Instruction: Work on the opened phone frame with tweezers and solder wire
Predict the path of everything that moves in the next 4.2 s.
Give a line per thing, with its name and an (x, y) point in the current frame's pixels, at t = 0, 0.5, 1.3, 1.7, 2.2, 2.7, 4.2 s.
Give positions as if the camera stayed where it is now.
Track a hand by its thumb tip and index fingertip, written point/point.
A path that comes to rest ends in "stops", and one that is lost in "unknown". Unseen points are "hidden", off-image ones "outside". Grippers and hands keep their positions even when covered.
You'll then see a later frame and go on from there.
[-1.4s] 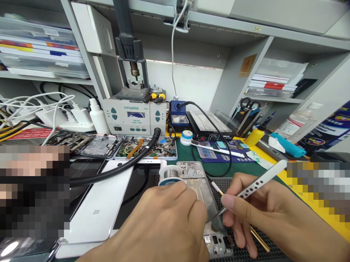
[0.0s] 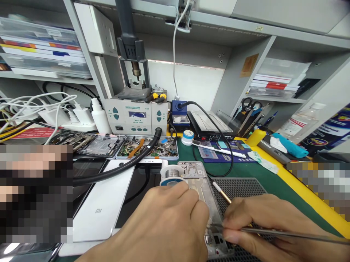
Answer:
perforated metal tweezers: (271, 233) (255, 191) (252, 194) (250, 201) (252, 205) (255, 204) (254, 219)
left hand: (186, 216)/(196, 234) (191, 214)/(197, 233) (187, 220)/(197, 237) (195, 216)/(198, 234) (188, 218)/(197, 237) (185, 220)/(197, 238) (198, 231)/(194, 247)
right hand: (222, 240)/(224, 238) (222, 198)/(232, 215) (214, 200)/(224, 213) (214, 211)/(230, 228) (215, 215)/(226, 227) (203, 204)/(205, 202) (212, 234)/(233, 250)

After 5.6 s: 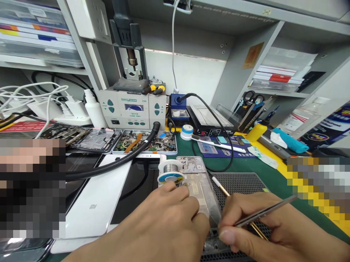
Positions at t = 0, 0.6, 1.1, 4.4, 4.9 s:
perforated metal tweezers: (255, 215) (253, 217) (252, 209) (247, 190) (242, 196)
left hand: (199, 226)/(196, 238) (198, 231)/(191, 246) (199, 228)/(191, 245) unknown
right hand: (211, 228)/(230, 244) (215, 234)/(229, 243) (207, 225)/(223, 240) (214, 234)/(223, 225) (225, 235)/(225, 233)

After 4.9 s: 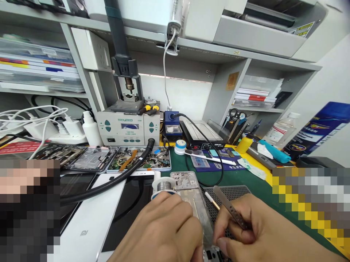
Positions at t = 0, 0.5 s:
left hand: (185, 229)/(192, 252) (185, 232)/(195, 259)
right hand: (218, 254)/(218, 252) (225, 256)/(221, 249)

